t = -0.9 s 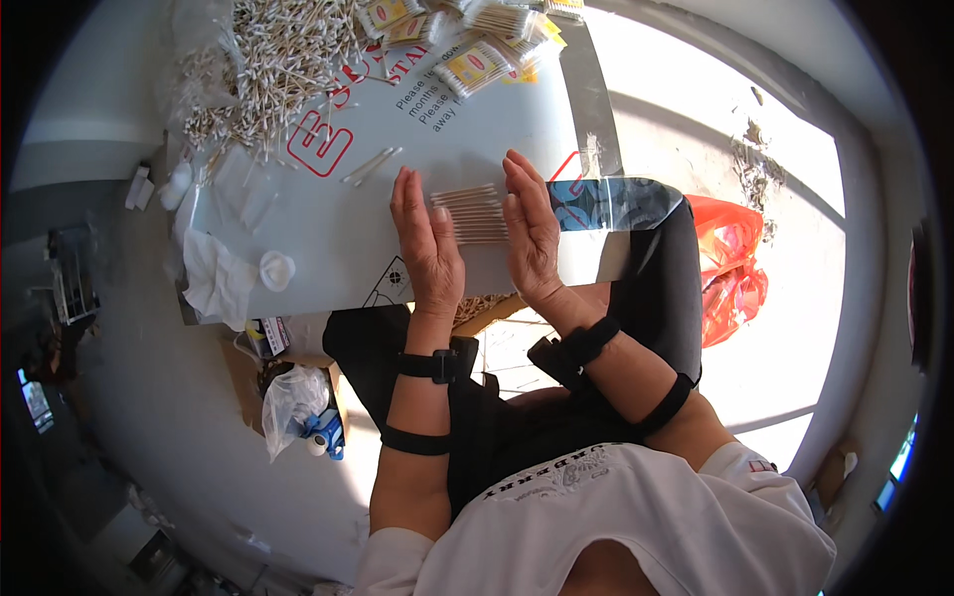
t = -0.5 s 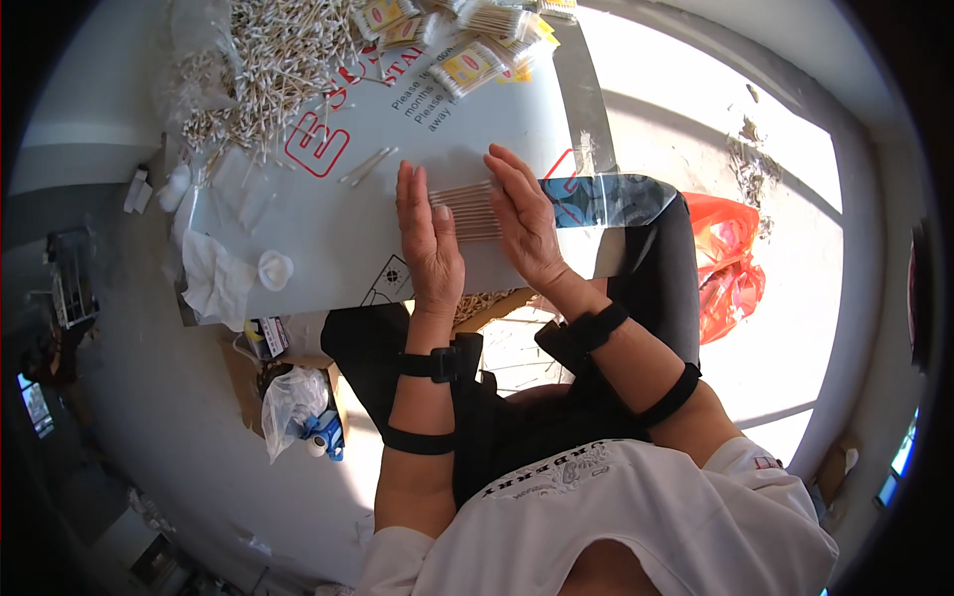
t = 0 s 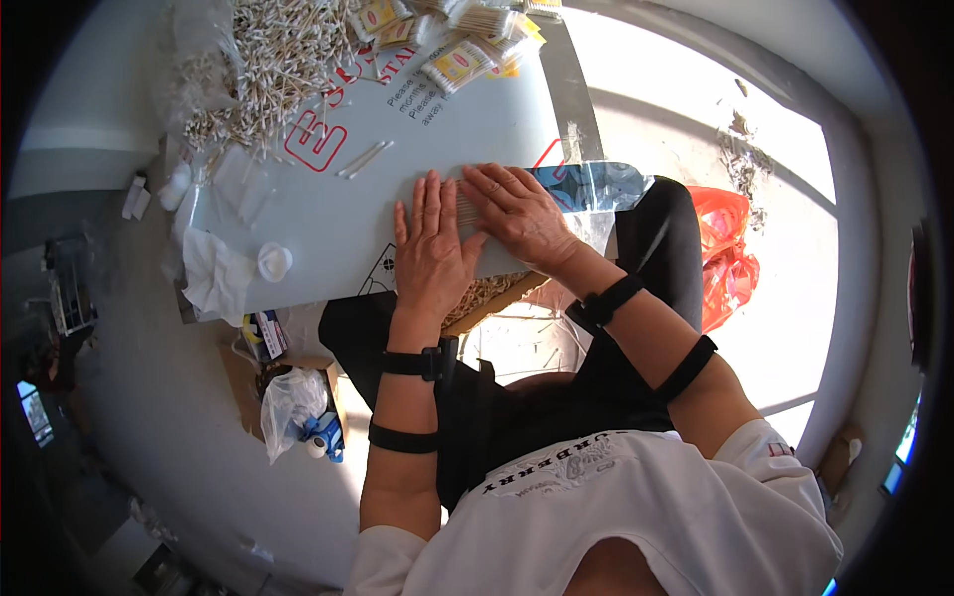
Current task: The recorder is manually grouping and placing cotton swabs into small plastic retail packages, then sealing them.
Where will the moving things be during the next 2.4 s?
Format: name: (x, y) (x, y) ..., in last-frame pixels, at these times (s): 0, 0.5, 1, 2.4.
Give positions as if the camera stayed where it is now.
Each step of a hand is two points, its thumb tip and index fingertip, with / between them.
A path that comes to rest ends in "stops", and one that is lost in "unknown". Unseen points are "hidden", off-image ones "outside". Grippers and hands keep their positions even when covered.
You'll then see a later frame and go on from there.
bunch of wooden cotton swabs: (465, 213) (466, 212) (487, 195) (577, 178)
right hand: (483, 227)/(469, 183) (482, 234)/(467, 184) (576, 194)/(591, 183) (581, 185)/(589, 191)

